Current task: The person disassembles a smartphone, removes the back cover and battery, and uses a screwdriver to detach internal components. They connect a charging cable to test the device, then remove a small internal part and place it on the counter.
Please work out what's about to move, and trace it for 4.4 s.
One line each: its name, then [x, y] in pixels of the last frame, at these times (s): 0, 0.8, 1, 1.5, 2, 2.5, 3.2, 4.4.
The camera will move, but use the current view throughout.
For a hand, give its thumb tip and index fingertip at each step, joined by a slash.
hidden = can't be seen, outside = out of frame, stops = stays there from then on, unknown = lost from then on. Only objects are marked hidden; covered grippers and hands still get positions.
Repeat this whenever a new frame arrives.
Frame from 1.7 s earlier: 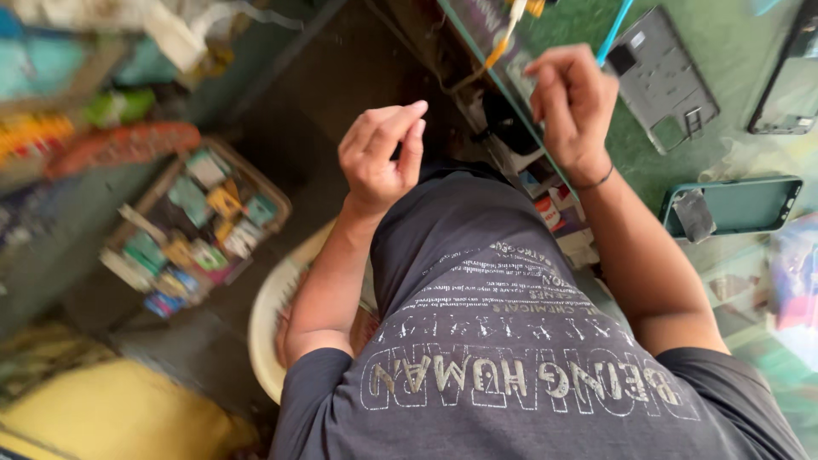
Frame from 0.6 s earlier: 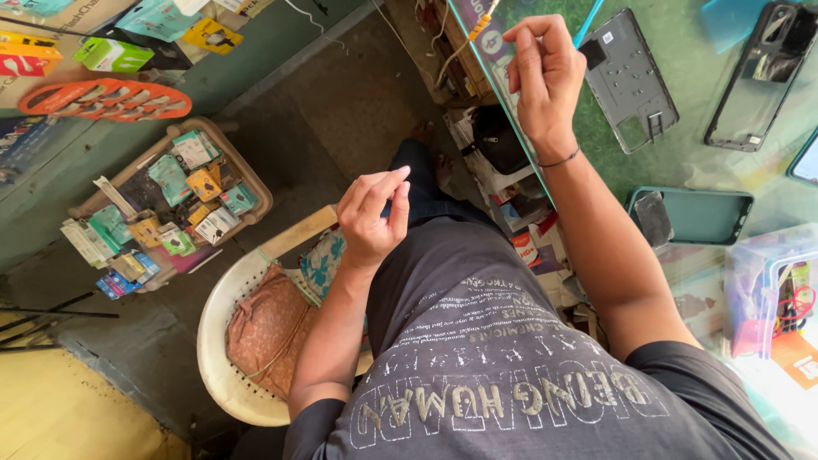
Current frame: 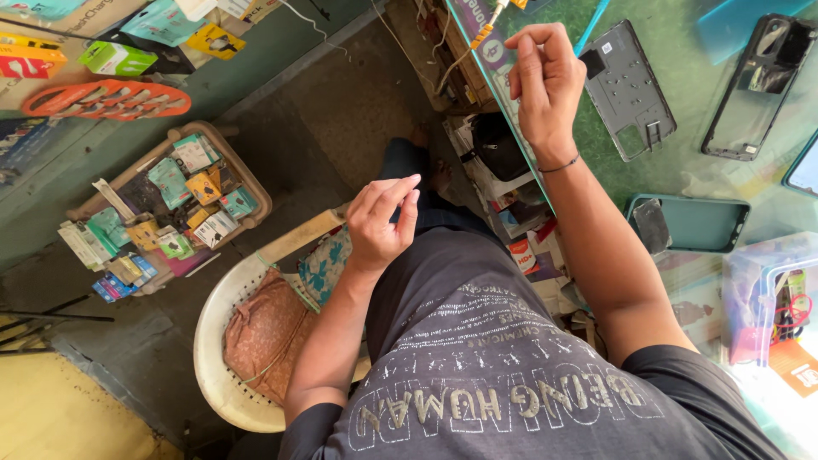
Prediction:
left hand: [412, 188]/[413, 177] [409, 130]/[405, 99] [406, 102]/[409, 79] [406, 125]/[405, 116] [425, 128]/[424, 125] [436, 120]/[436, 113] [497, 39]/[512, 17] outside
right hand: [527, 38]/[515, 48] [533, 34]/[525, 53] [526, 39]/[518, 49] [517, 34]/[508, 43] [515, 37]/[507, 46] [513, 39]/[504, 48] [510, 68]/[517, 58] [516, 88]/[517, 60]

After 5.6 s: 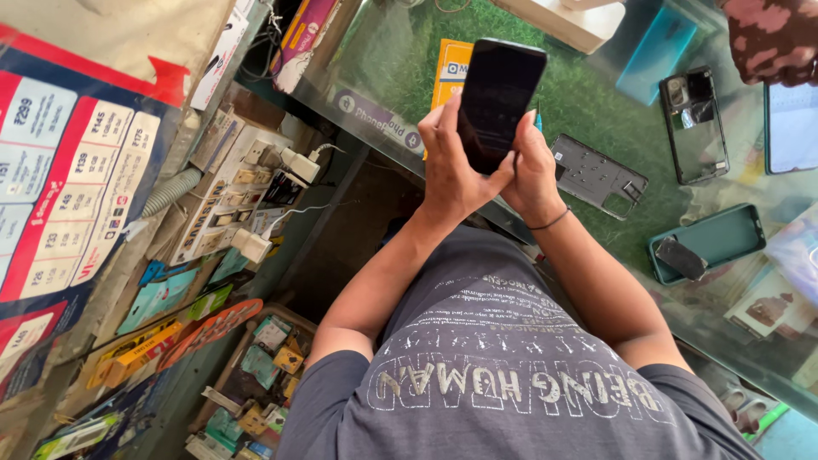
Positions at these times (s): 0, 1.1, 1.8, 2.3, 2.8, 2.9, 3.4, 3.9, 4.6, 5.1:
black smartphone with open back: [497, 105] [498, 97] [498, 100] [489, 107] [486, 108] [487, 107] [473, 119] [469, 120] [466, 119] [458, 131]
left hand: [511, 153]/[451, 92] [450, 173]/[442, 151] [453, 170]/[445, 154] [463, 112]/[445, 78] [465, 117]/[467, 101] [465, 115]/[469, 102] [494, 89]/[478, 74] [501, 81]/[472, 76] [500, 80]/[468, 69] [478, 91]/[470, 78]
right hand: [531, 116]/[487, 104] [538, 96]/[470, 91] [540, 98]/[470, 98] [527, 104]/[473, 98] [525, 104]/[471, 99] [524, 104]/[470, 100] [512, 115]/[458, 107] [503, 117]/[456, 107] [504, 110]/[459, 108] [498, 116]/[488, 119]

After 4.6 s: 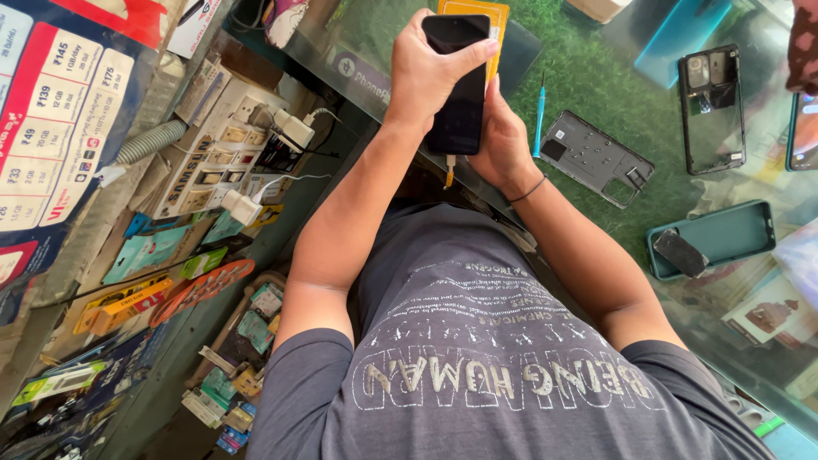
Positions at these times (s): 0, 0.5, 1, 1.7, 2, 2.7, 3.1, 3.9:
black smartphone with open back: [456, 86] [446, 97] [444, 103] stops
left hand: [492, 43]/[461, 30] [467, 53]/[462, 40] [467, 60]/[464, 43] [474, 65]/[466, 44] stops
right hand: [498, 79]/[451, 74] [489, 83]/[479, 87] [479, 99]/[475, 98] [482, 101]/[478, 102] stops

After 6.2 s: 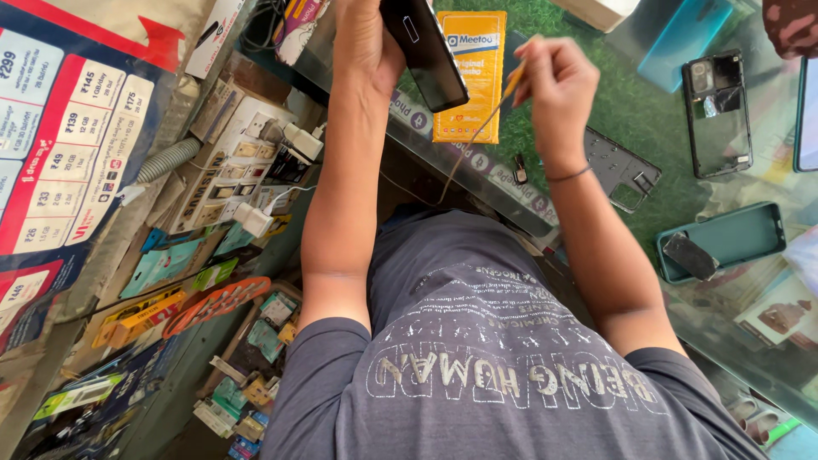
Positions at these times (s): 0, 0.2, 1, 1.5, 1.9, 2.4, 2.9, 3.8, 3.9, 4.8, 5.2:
black smartphone with open back: hidden [426, 51] [442, 84] [459, 96] [459, 117] [449, 119] stops
white charging cable with orange wrap: [488, 120] [505, 86] [446, 198] hidden hidden hidden hidden hidden hidden hidden hidden
black flex ribbon cable: hidden hidden [466, 99] [466, 99] [460, 126] [449, 131] stops
right hand: [535, 43]/[523, 56] outside [469, 132]/[467, 123] [489, 134]/[509, 118] [479, 100]/[476, 90] [464, 95]/[460, 95] [468, 86]/[463, 78] [494, 179]/[476, 166] [497, 181]/[476, 164] [491, 176]/[480, 158] [489, 168]/[485, 156]

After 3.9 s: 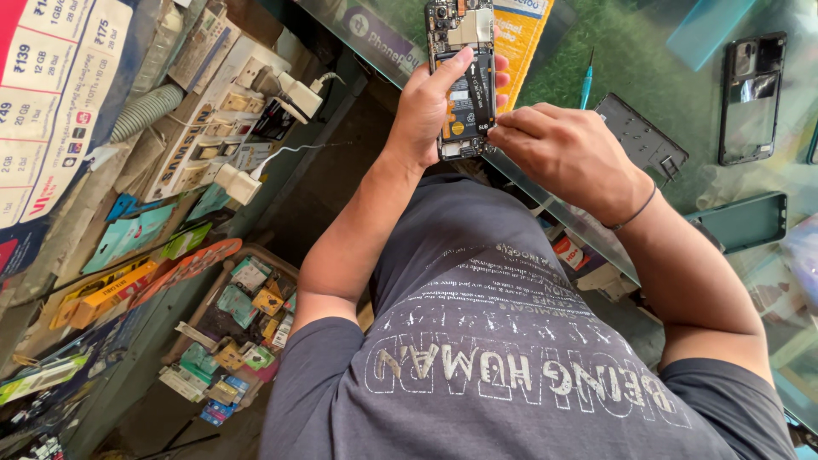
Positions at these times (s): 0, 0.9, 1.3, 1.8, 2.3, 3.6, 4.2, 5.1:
black flex ribbon cable: [479, 92] [479, 91] [484, 92] [483, 87] [481, 95] [483, 100] [488, 103] [486, 110]
left hand: [463, 50]/[494, 54] [458, 48]/[489, 37] [460, 45]/[492, 43] [463, 44]/[493, 40] [478, 80]/[489, 20] [483, 85]/[494, 32] [487, 89]/[499, 32] [479, 99]/[498, 36]
right hand: [512, 153]/[492, 133] [505, 147]/[497, 126] [504, 138]/[502, 125] [508, 148]/[499, 127] [588, 126]/[568, 159] [619, 81]/[589, 146] [516, 150]/[522, 134] [648, 138]/[618, 193]

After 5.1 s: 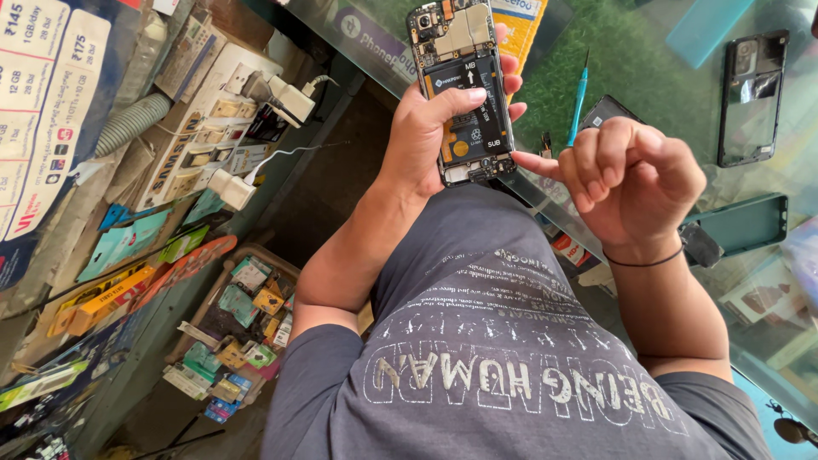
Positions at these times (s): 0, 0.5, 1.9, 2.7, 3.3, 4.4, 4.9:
black smartphone with open back: [461, 89] [464, 93] [465, 96] [467, 97] [469, 99] [428, 104] [441, 71]
black flex ribbon cable: [484, 110] [491, 116] [493, 122] [491, 113] hidden [488, 198] [530, 147]
left hand: [477, 98]/[495, 34] [490, 105]/[504, 43] [488, 107]/[499, 41] [446, 78]/[498, 53] [419, 73]/[501, 54] [373, 66]/[450, 62] [450, 42]/[433, 33]
right hand: [648, 136]/[618, 191] [664, 149]/[618, 201] [629, 110]/[605, 153] [507, 152]/[524, 128] [518, 160]/[527, 150] [527, 208]/[529, 221] [532, 173]/[540, 168]

